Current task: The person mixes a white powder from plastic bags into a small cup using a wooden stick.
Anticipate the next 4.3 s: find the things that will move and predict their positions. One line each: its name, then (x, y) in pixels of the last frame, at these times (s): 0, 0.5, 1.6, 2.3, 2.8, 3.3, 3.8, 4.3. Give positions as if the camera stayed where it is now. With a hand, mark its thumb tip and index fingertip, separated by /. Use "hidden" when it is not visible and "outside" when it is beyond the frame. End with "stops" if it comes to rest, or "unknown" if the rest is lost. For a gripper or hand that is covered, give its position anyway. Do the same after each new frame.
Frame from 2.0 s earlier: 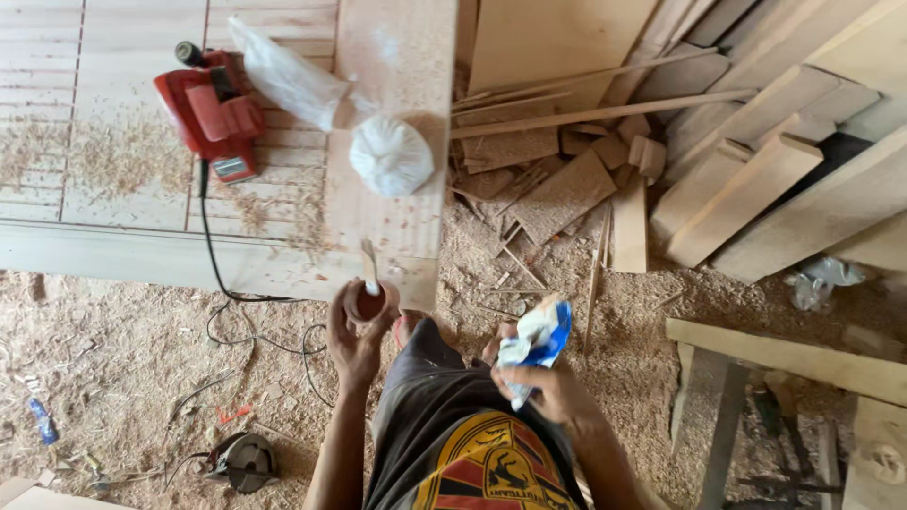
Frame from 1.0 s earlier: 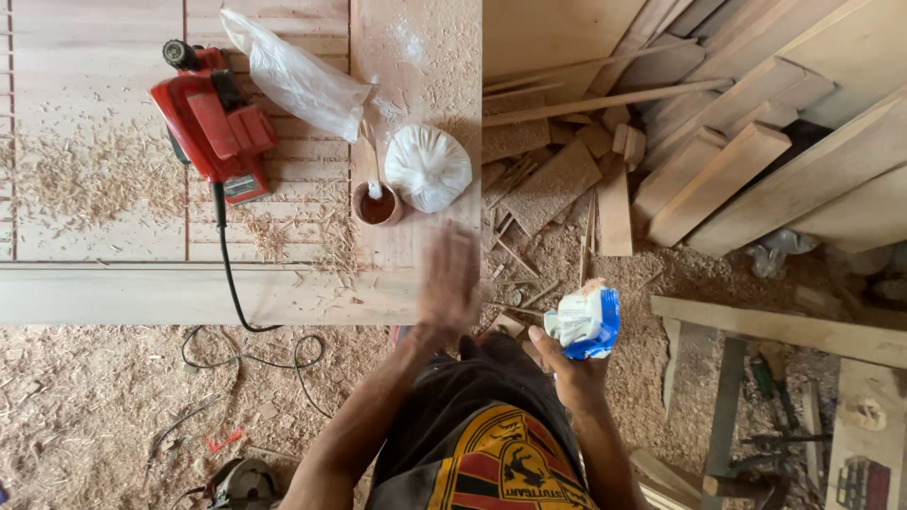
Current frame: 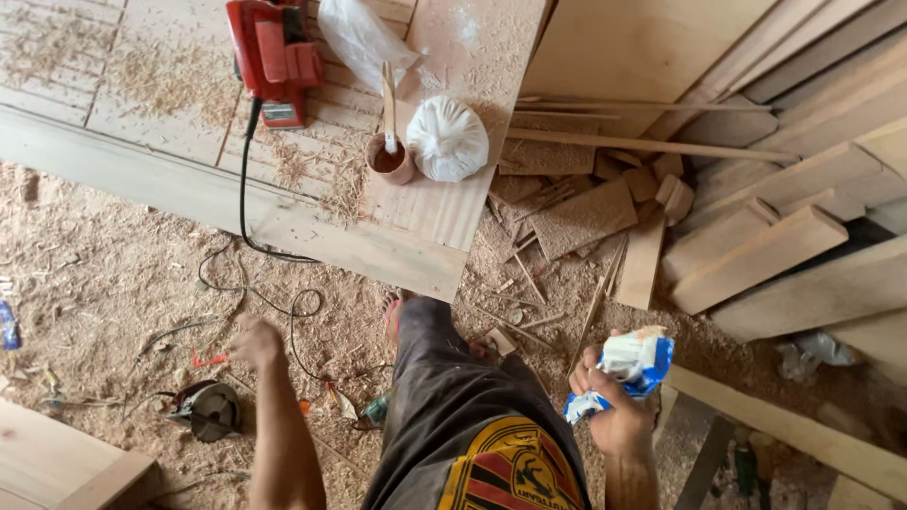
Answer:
small cup with red-brown interior: (390, 157) (390, 157) (390, 157) (390, 157) (390, 157) (364, 198) (372, 202) (362, 204)
blue and white glue pouch: (628, 367) (474, 284) (373, 229) (371, 246) (417, 232) (417, 229) (415, 226) (430, 227)
left hand: (252, 304)/(263, 331) (380, 247)/(365, 227) (328, 202)/(331, 190) (255, 215)/(259, 232) (349, 239)/(332, 191) (367, 228)/(348, 174) (340, 225)/(348, 184) (323, 188)/(327, 165)
right hand: (596, 376)/(613, 331) (444, 305)/(459, 268) (345, 251)/(358, 219) (344, 272)/(353, 243) (412, 248)/(427, 217) (425, 241)/(428, 211) (424, 235)/(420, 211) (438, 232)/(439, 215)

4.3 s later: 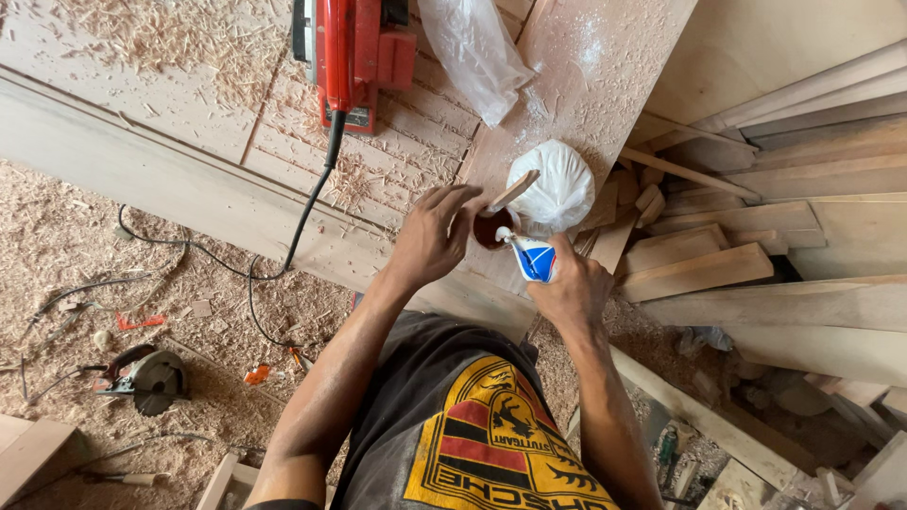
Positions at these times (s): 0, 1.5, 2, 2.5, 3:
wooden stirring stick: (512, 193) (521, 207) stops
left hand: (467, 214)/(478, 189) (524, 213)/(524, 186) (531, 215)/(528, 189) stops

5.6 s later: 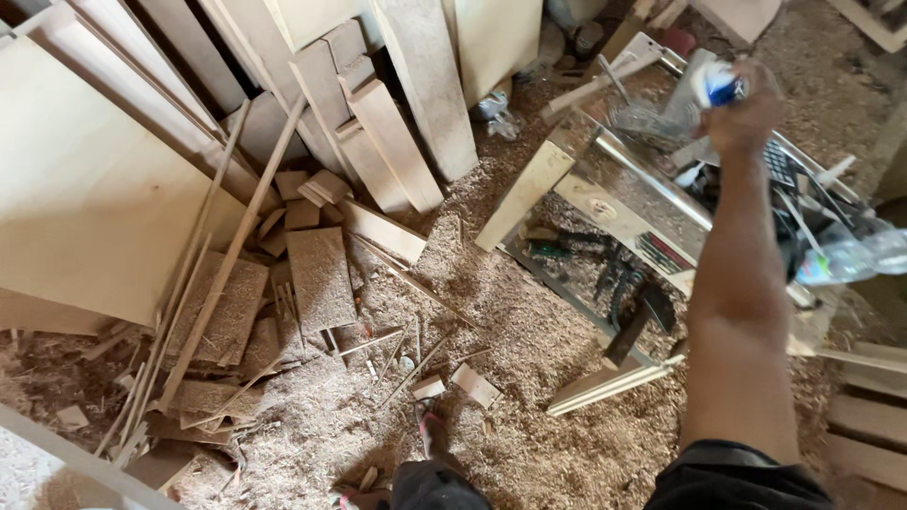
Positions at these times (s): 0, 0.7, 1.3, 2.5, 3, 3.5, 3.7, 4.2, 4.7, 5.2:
blue and white glue pouch: (720, 85) (626, 89) hidden hidden hidden hidden hidden hidden hidden hidden
right hand: (722, 100)/(731, 73) (476, 283)/(475, 282) outside outside outside outside outside outside outside outside

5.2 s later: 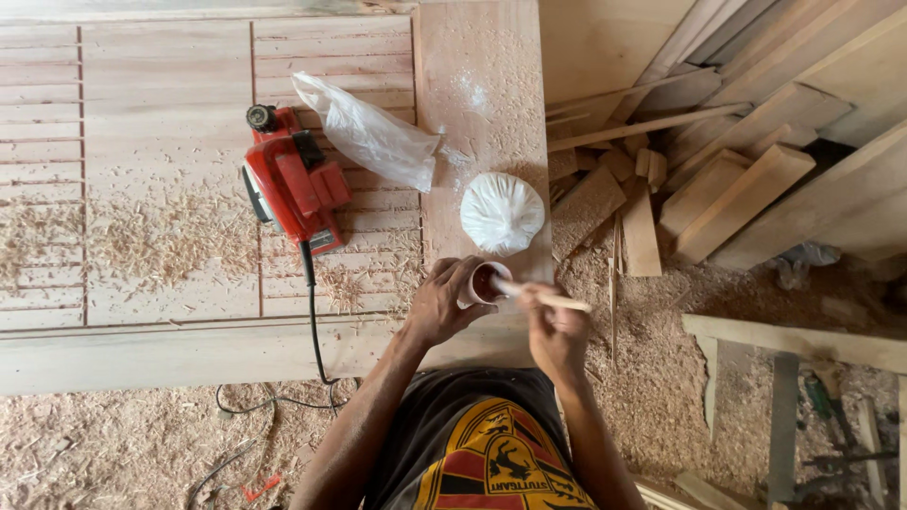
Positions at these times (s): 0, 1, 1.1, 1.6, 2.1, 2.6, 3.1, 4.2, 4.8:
wooden stirring stick: (541, 296) (529, 300) (536, 294) (541, 295) (536, 298) (540, 290) (533, 294) (518, 293) (529, 301)
left hand: (496, 314)/(479, 258) (479, 319)/(486, 268) (482, 318)/(487, 268) (484, 315)/(489, 266) (482, 318)/(489, 265) (480, 315)/(489, 265) (480, 316)/(487, 267) (477, 321)/(491, 272) (490, 324)/(493, 276)
right hand: (534, 292)/(529, 287) (522, 297)/(519, 294) (526, 295)/(521, 291) (530, 294)/(524, 292) (532, 291)/(525, 290) (529, 291)/(520, 291) (523, 292)/(519, 292) (509, 297)/(510, 297) (516, 296)/(516, 300)

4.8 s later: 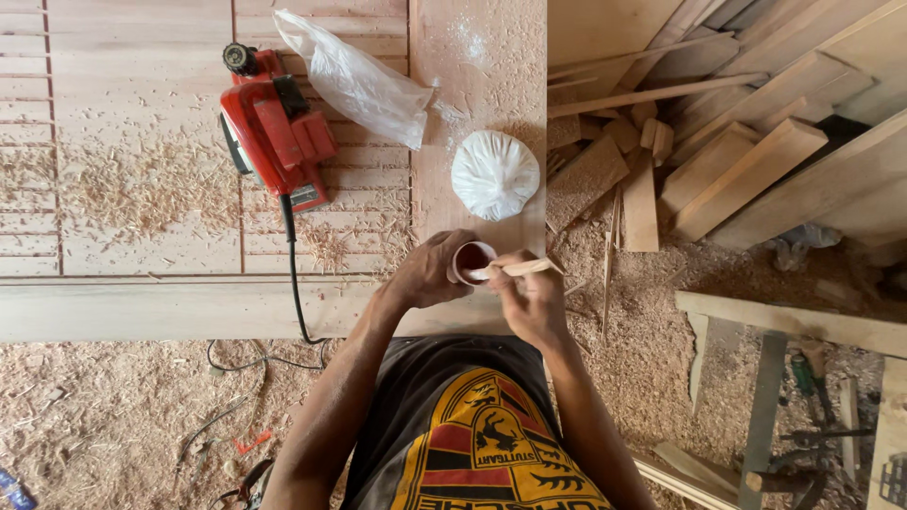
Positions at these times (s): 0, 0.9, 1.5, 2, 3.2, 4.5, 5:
wooden stirring stick: (512, 269) (514, 269) (501, 277) (521, 267) (518, 260) (496, 250) (486, 255)
left hand: (471, 292)/(476, 242) (463, 289)/(468, 234) (456, 289)/(463, 235) (476, 284)/(464, 233) (459, 290)/(458, 232) (480, 295)/(468, 234) (480, 294)/(473, 236)
right hand: (497, 263)/(497, 267) (499, 268)/(495, 272) (493, 271)/(492, 275) (506, 262)/(501, 266) (504, 258)/(496, 260) (484, 256)/(484, 254) (482, 264)/(482, 260)

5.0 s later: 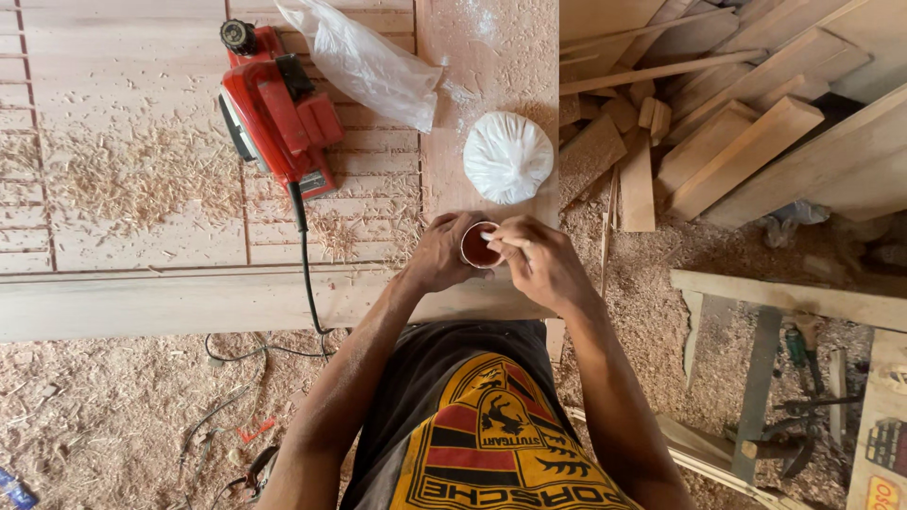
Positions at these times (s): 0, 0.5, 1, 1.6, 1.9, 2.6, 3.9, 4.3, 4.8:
wooden stirring stick: (502, 239) (504, 250) (519, 226) stops
left hand: (492, 279)/(485, 221) (486, 273)/(487, 221) (488, 188)/(488, 177) (507, 171)/(507, 166) (515, 157)/(514, 152) (503, 168)/(502, 160) (486, 162)/(492, 161) (485, 163)/(490, 162) (496, 167)/(495, 168)
right hand: (499, 248)/(498, 244) (504, 248)/(502, 248) (533, 204)/(522, 184) (527, 161)/(520, 167) (533, 155)/(525, 156) (521, 176)/(522, 163) (511, 168)/(507, 161) (507, 169)/(504, 164) (511, 177)/(509, 170)

